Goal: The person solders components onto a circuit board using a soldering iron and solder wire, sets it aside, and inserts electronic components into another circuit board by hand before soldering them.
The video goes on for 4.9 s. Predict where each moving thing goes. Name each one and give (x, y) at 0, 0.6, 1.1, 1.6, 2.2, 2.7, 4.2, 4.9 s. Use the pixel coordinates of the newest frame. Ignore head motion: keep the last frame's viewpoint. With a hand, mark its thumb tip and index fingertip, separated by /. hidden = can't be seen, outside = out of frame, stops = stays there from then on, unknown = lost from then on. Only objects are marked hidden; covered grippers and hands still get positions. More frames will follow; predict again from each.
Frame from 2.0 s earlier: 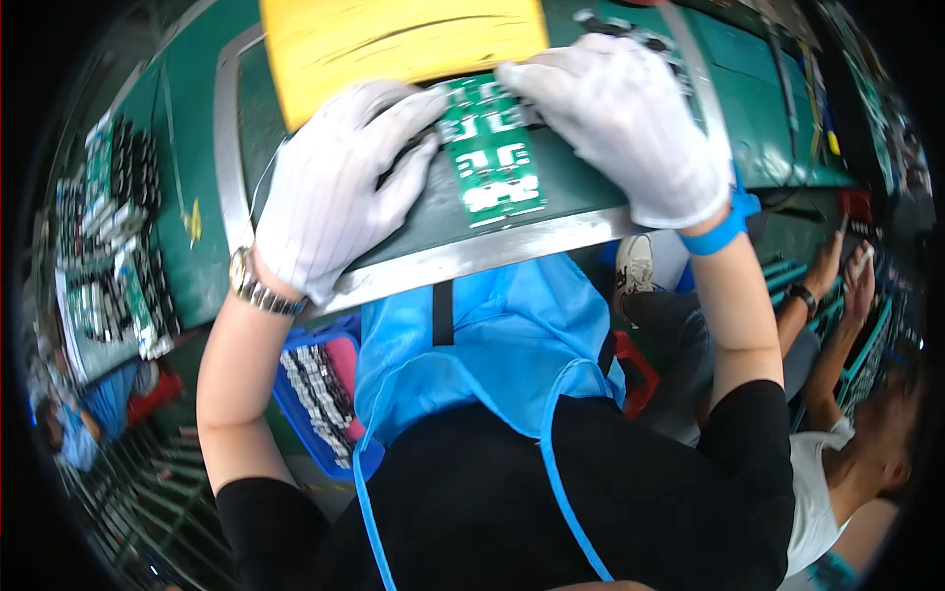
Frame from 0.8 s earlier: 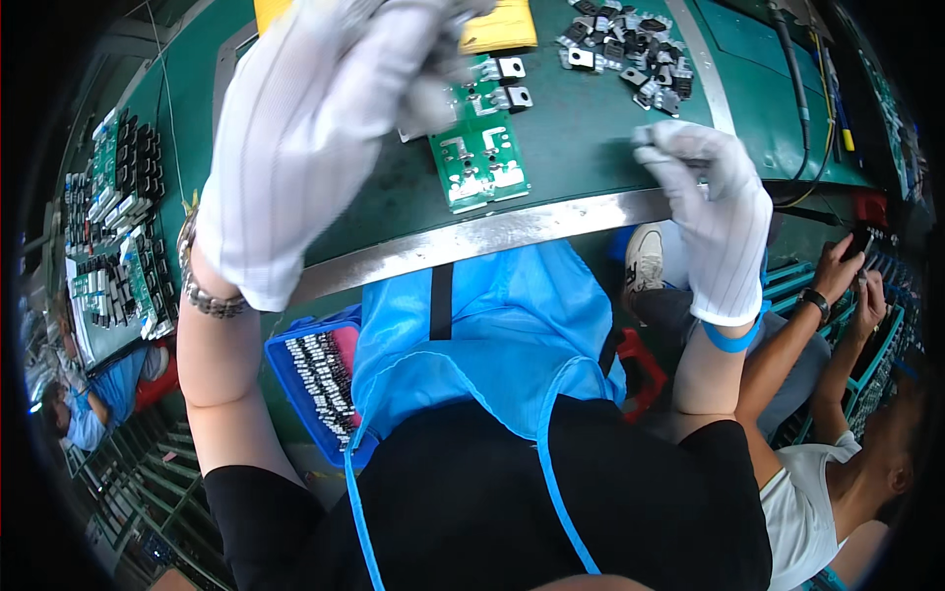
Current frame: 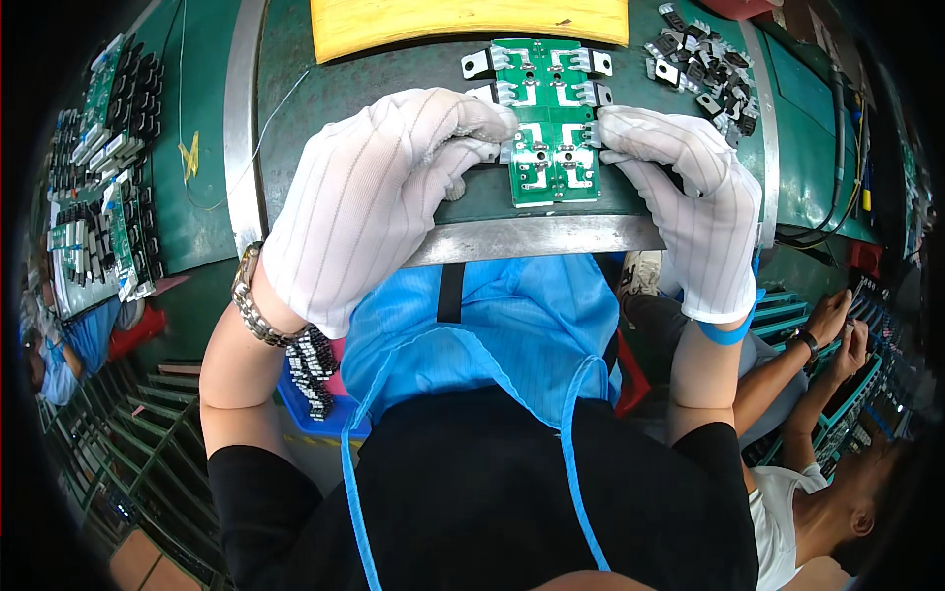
black three-legged transistor: (499, 152) (505, 141) (505, 140) (504, 135) hidden hidden (485, 137) (485, 137)
black three-legged transistor: hidden hidden hidden hidden (730, 130) (715, 150) (601, 172) (608, 171)
left hand: (461, 149)/(487, 129) (474, 164)/(501, 123) (480, 162)/(499, 122) (481, 164)/(509, 125) (655, 91)/(661, 61) (677, 71)/(674, 52) (468, 207)/(498, 169) (480, 206)/(505, 174)
right hand: (628, 161)/(620, 134) (628, 164)/(623, 138) (625, 163)/(615, 135) (637, 167)/(616, 138) (731, 147)/(749, 134) (722, 160)/(735, 138) (625, 194)/(627, 172) (638, 201)/(618, 173)

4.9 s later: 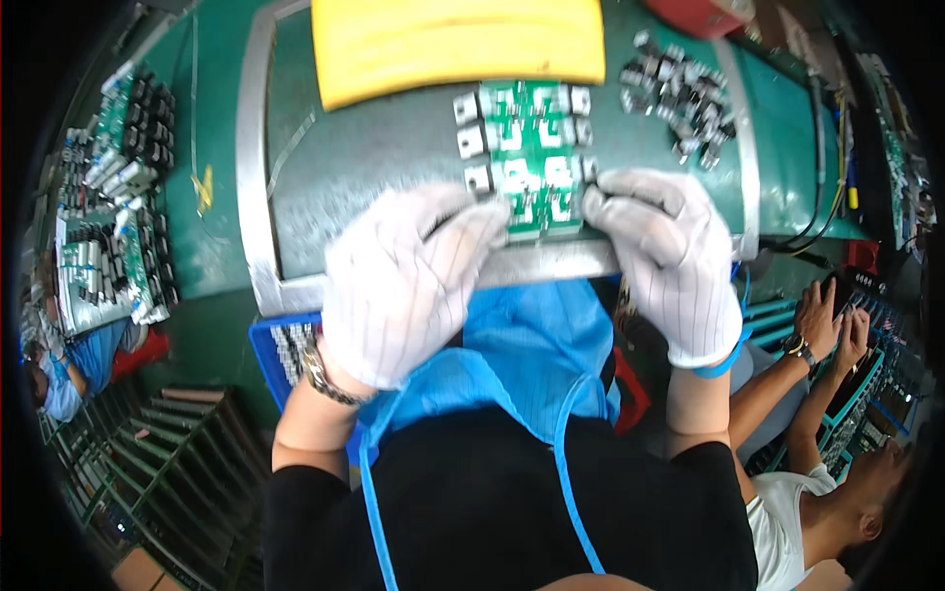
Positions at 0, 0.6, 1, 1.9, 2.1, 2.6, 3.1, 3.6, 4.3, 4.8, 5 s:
green circuit board: (532, 157) (532, 157) (532, 157) hidden hidden hidden (476, 71) (522, 125) (535, 130) stops
yellow foam pad: (458, 35) outside (295, 60) (527, 189) (521, 177) (526, 163) (448, 98) (472, 135) (483, 138) stops
black three-legged transistor: (499, 222) (478, 183) stops
black three-legged transistor: (588, 207) (469, 82) stops
left hand: (476, 243)/(497, 214) (366, 67)/(315, 24) (330, 267)/(299, 180) (497, 280)/(543, 242) (495, 273)/(539, 233) (505, 325)/(513, 256) (317, 174)/(335, 127) (415, 231)/(421, 168) (484, 195)/(509, 39) (519, 197)/(572, 56) (516, 202)/(560, 58)
right hand: (618, 231)/(597, 207) (583, 9)/(589, 17) (629, 24)/(591, 4) (460, 155)/(486, 73) (464, 155)/(472, 73) (493, 118)/(495, 37) (588, 102)/(567, 84) (612, 173)/(583, 144) (576, 212)/(627, 64) (581, 196)/(584, 53) (585, 205)/(591, 56)

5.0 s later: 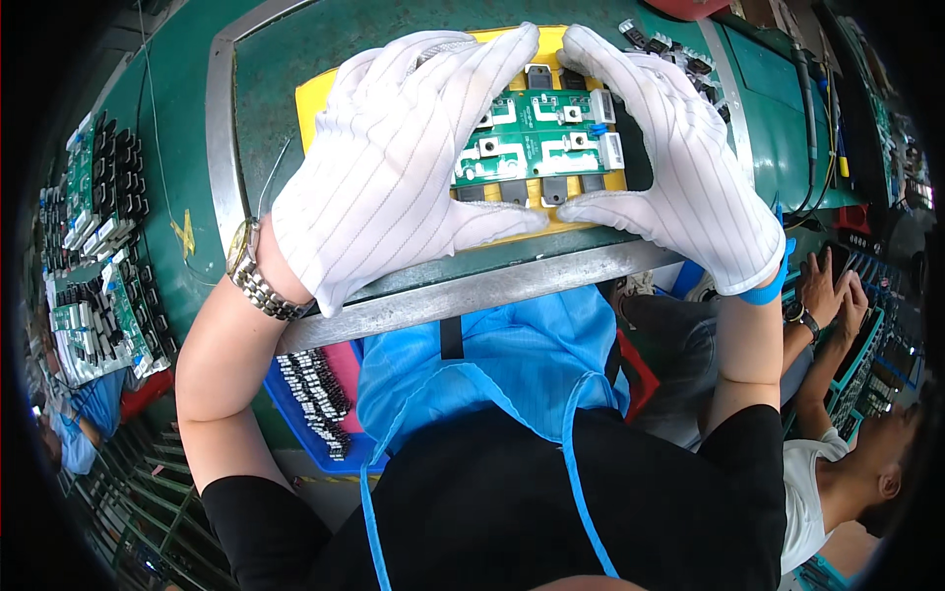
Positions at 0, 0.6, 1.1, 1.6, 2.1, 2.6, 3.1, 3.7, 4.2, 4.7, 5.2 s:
soldering iron: (805, 89) (805, 89) (805, 89) (805, 89) (805, 79) (779, 122) (796, 208) (801, 226) (761, 236) (711, 280) (691, 276)
solder wire: (270, 171) (270, 171) (271, 176) (273, 181) (274, 185) (270, 180) (239, 157) (341, 20) (425, 110) (436, 109) (444, 105)
left hand: (509, 208)/(544, 50) (501, 229)/(539, 39) (491, 245)/(512, 10) (322, 104)/outside (258, 220)/(243, 214) (258, 220)/(241, 217) (362, 279)/(355, 258) (221, 52)/(233, 36) (271, 143)/(281, 84) (284, 129)/(297, 97) (278, 135)/(290, 105)
right hand: (581, 203)/(577, 45) (557, 192)/(569, 37) (597, 216)/(667, 54) (825, 117)/(797, 83) (810, 76)/(805, 76) (751, 73)/(767, 39) (763, 209)/(781, 167) (784, 210)/(805, 169) (763, 273)/(803, 205) (752, 333)/(773, 275) (660, 313)/(712, 257)

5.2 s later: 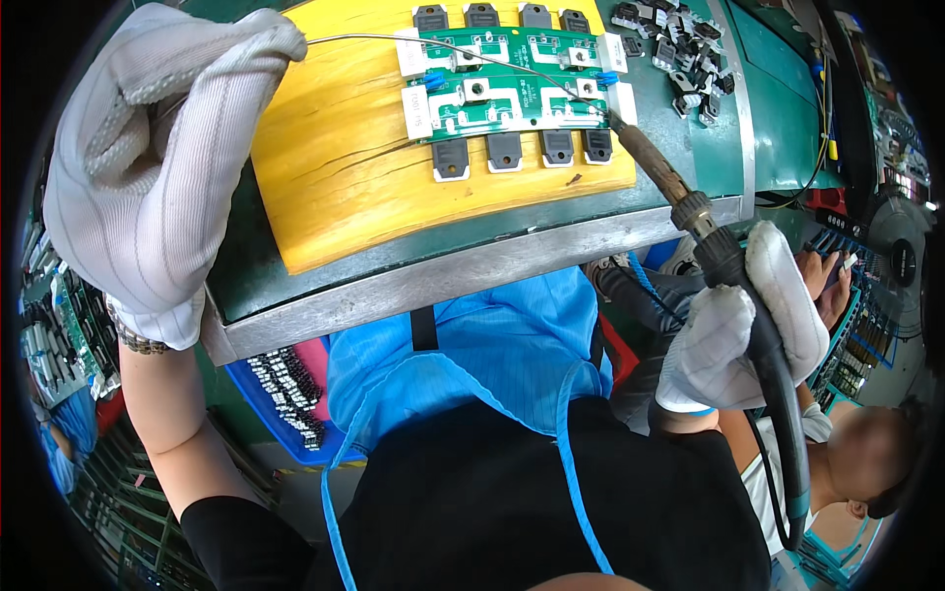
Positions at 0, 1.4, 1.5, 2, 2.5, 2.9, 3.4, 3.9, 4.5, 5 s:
soldering iron: (719, 259) (740, 271) (734, 266) (718, 256) (750, 279) (718, 250) (723, 240) (745, 223) (806, 214) (718, 224)
solder wire: (421, 41) (433, 54) (442, 51) (453, 67) (448, 54) (459, 69) (458, 79) (455, 64) (454, 69) (447, 79)
left hand: (210, 91)/(227, 53) (241, 82)/(262, 50) (253, 73)/(274, 40) (273, 75)/(297, 49) (254, 72)/(277, 38) (279, 74)/(306, 43) (301, 80)/(321, 55) (282, 77)/(299, 43) (284, 83)/(297, 54) (275, 89)/(291, 59)
right hand: (678, 299)/(730, 236) (768, 311)/(787, 269) (772, 324)/(791, 276) (730, 311)/(753, 253) (748, 326)/(763, 270) (719, 295)/(719, 239) (741, 267)/(732, 220) (766, 238)/(775, 191) (816, 225)/(828, 173) (747, 235)/(735, 206)

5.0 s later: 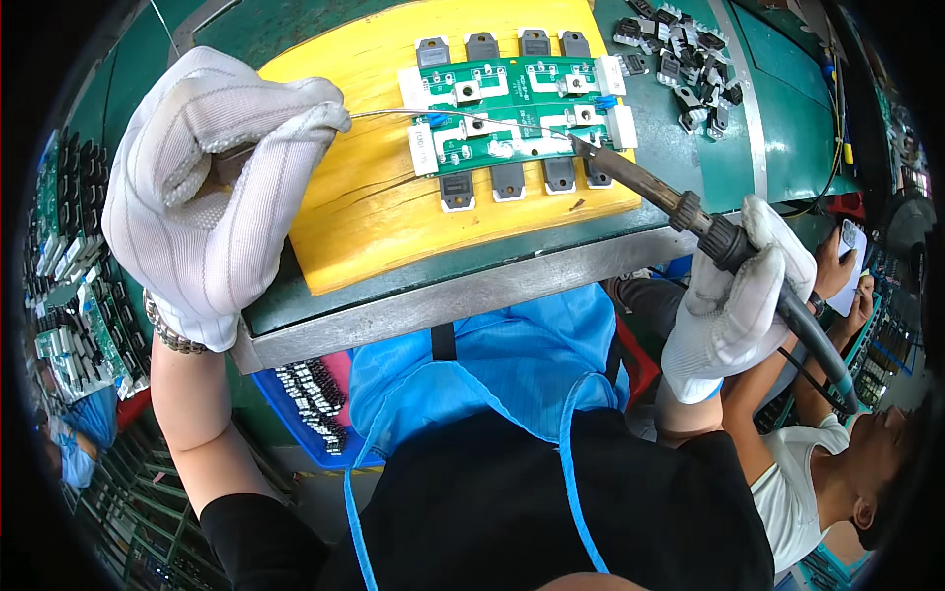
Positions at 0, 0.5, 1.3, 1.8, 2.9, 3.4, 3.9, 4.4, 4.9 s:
soldering iron: (725, 242) (722, 240) (712, 247) (726, 252) (770, 248) (762, 91) (775, 238) (692, 241) (692, 239)
solder wire: (450, 114) (452, 122) (455, 128) (444, 114) (384, 49) (359, 109) (407, 98) (421, 127) (437, 155)
left hand: (290, 128)/(302, 100) (304, 129)/(321, 105) (314, 133)/(326, 111) (291, 128)/(306, 104) (248, 83)/(271, 58) (256, 118)/(256, 113) (285, 100)/(304, 86) (300, 131)/(319, 114) (325, 153)/(340, 150)
right hand: (755, 253)/(744, 222) (755, 247)/(745, 216) (736, 255)/(730, 222) (758, 279)/(738, 231) (813, 274)/(788, 222) (744, 63)/(756, 31) (814, 313)/(755, 188) (730, 270)/(715, 205) (727, 254)/(720, 208)

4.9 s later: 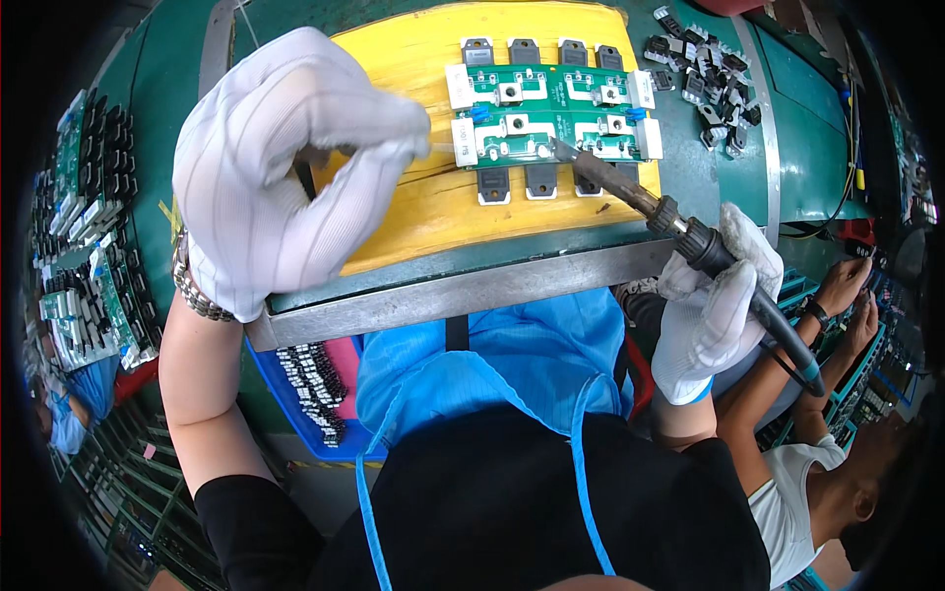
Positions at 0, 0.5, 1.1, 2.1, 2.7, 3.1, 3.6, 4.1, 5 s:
soldering iron: (706, 248) (726, 253) (703, 263) (691, 266) (688, 265) (680, 263) (685, 262) (737, 280) (670, 257)
solder wire: (475, 149) (523, 280) (445, 109) (483, 148) (484, 143) (485, 150) (511, 261) (509, 278) (467, 147)
left hand: (369, 136)/(384, 135) (443, 273)/(468, 250) (329, 104)/(346, 81) (375, 132)/(417, 129) (378, 132)/(404, 124) (388, 151)/(418, 140) (414, 264)/(451, 233) (406, 287)/(421, 245) (378, 150)/(416, 133)
right hand: (738, 265)/(733, 221) (772, 282)/(742, 226) (745, 306)/(723, 230) (720, 307)/(702, 238) (716, 310)/(704, 240) (703, 309)/(695, 243) (711, 304)/(702, 235) (767, 318)/(768, 250) (702, 299)/(696, 219)

